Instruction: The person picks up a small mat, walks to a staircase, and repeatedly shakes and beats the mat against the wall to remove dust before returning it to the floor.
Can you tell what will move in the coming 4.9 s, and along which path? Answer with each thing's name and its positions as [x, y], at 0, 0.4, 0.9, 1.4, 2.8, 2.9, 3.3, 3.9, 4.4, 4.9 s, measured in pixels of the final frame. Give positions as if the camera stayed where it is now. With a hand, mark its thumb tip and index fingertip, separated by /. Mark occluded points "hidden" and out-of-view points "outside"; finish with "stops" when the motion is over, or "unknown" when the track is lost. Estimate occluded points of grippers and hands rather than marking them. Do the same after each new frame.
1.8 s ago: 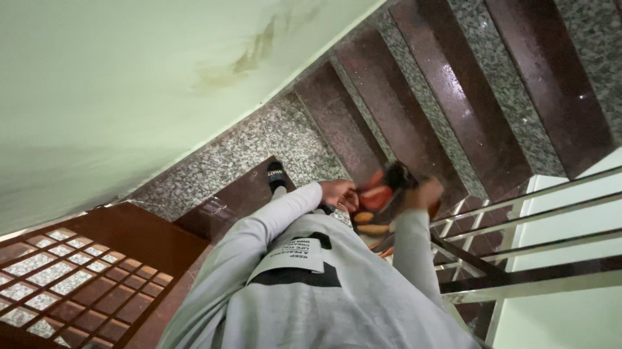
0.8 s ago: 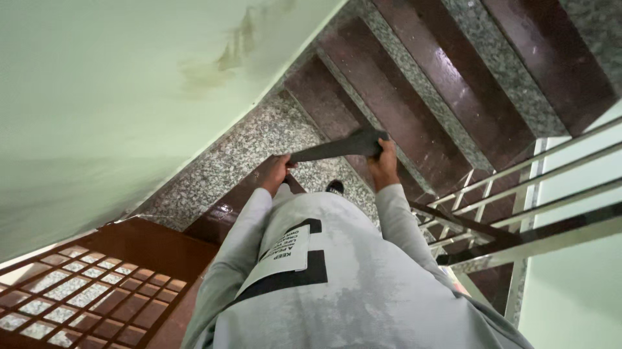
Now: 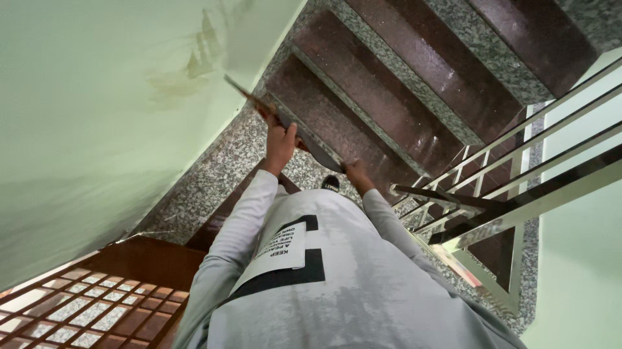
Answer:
pebble-print mat with black backing: [306, 141] [311, 154] [321, 157] [333, 137] [331, 157] [340, 159] [293, 120] [212, 67] [268, 109] [252, 109]
left hand: [294, 122]/[292, 140] [309, 129]/[302, 122] [323, 140]/[325, 135] [277, 152]/[276, 149] [308, 181]/[309, 170] [321, 182]/[324, 170] [235, 113]/[237, 107] [189, 108]/[177, 103] [258, 81]/[248, 62] [246, 127]/[274, 115]
right hand: [342, 156]/[344, 160] [308, 141]/[312, 102] [321, 140]/[332, 128] [351, 137]/[359, 127] [377, 157]/[376, 149] [390, 162]/[389, 150] [316, 60]/[320, 60] [249, 37]/[241, 32] [286, 102]/[293, 79] [290, 125]/[293, 83]

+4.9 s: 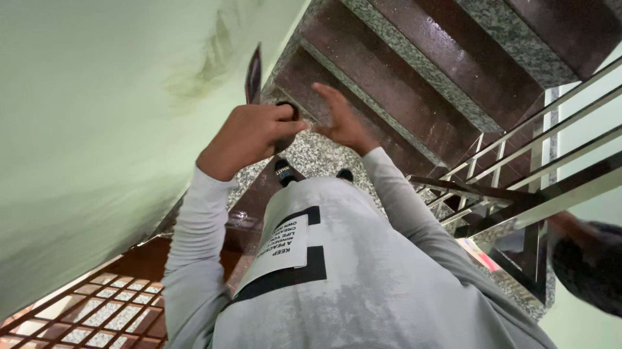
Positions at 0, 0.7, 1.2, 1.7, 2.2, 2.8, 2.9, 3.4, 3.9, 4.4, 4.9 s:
pebble-print mat with black backing: [285, 121] [267, 134] [283, 99] [319, 131] [344, 40] [330, 120] [334, 122] [398, 32] [347, 146] [327, 113] [285, 155]
left hand: [279, 139]/[307, 126] [238, 121]/[239, 120] [159, 111]/[154, 110] [228, 113]/[231, 112] [174, 57]/[176, 59] [250, 106]/[245, 102] [248, 97]/[242, 93] [179, 80]/[171, 81] [264, 116]/[258, 118] [245, 148]/[243, 142] [225, 204]/[224, 203]
right hand: [313, 129]/[317, 87] [346, 145]/[346, 137] [413, 75]/[422, 76] [411, 87]/[408, 84] [522, 14]/[522, 15] [416, 96]/[419, 90] [420, 91]/[425, 84] [527, 52]/[524, 51] [427, 115]/[427, 113] [390, 135]/[390, 126] [345, 118]/[341, 101]

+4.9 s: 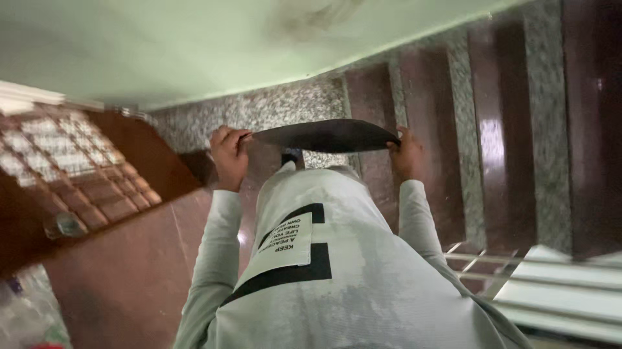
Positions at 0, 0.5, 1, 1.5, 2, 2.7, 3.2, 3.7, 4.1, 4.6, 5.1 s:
pebble-print mat with black backing: [326, 136] [266, 195] [206, 321] outside outside outside outside outside outside outside outside
left hand: [249, 135]/[249, 133] [259, 205]/[255, 207] outside outside outside [89, 345]/outside [9, 342]/[6, 343] outside outside outside outside
right hand: [391, 145]/[400, 129] [323, 188]/[320, 169] [270, 312]/[250, 295] outside outside outside outside outside outside outside outside

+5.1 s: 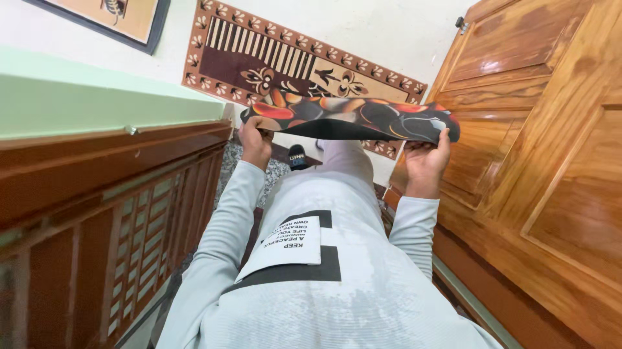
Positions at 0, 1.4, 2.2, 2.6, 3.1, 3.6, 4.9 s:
pebble-print mat with black backing: [345, 118] outside outside outside outside outside outside
left hand: [259, 118]/[255, 116] outside outside outside outside outside outside
right hand: [449, 129]/[434, 124] outside outside outside outside outside outside

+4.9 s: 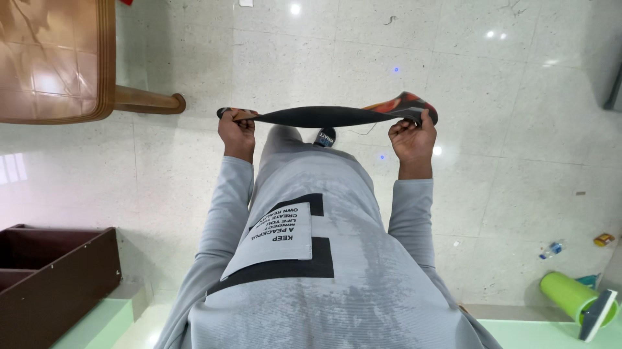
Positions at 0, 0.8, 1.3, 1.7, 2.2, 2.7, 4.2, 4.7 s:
pebble-print mat with black backing: [326, 115] outside outside outside outside outside outside outside
left hand: [234, 113]/[235, 114] outside outside outside outside outside outside outside
right hand: [428, 110]/[414, 116] outside outside outside outside outside outside outside

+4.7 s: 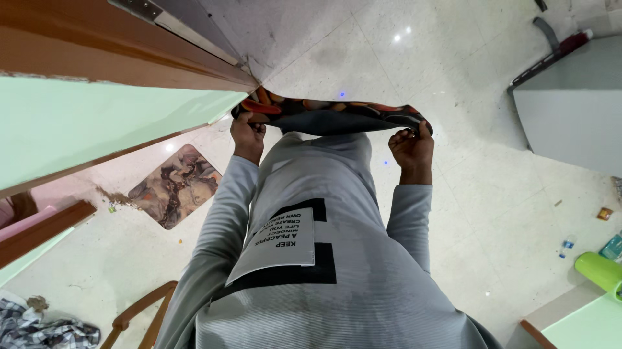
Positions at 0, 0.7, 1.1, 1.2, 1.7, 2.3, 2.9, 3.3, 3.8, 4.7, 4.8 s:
pebble-print mat with black backing: [330, 114] [387, 26] [397, 25] [394, 32] [371, 41] [346, 45] [344, 60] [346, 65] stops
left hand: [249, 114]/[247, 115] [294, 114]/[296, 112] [330, 123]/[332, 124] [333, 123]/[335, 125] [321, 109]/[324, 110] [311, 101]/[314, 103] [318, 118]/[321, 119] [321, 117]/[323, 120] [352, 130]/[350, 135] [425, 210]/[427, 210] [419, 216]/[420, 215]
right hand: [426, 122]/[414, 125] [451, 28]/[447, 37] [463, 35]/[466, 39] [465, 36]/[466, 42] [426, 33]/[427, 38] [392, 34]/[396, 38] [393, 61]/[395, 63] [396, 63]/[397, 65] [397, 97]/[398, 94] [437, 84]/[434, 85] [417, 87]/[414, 86]

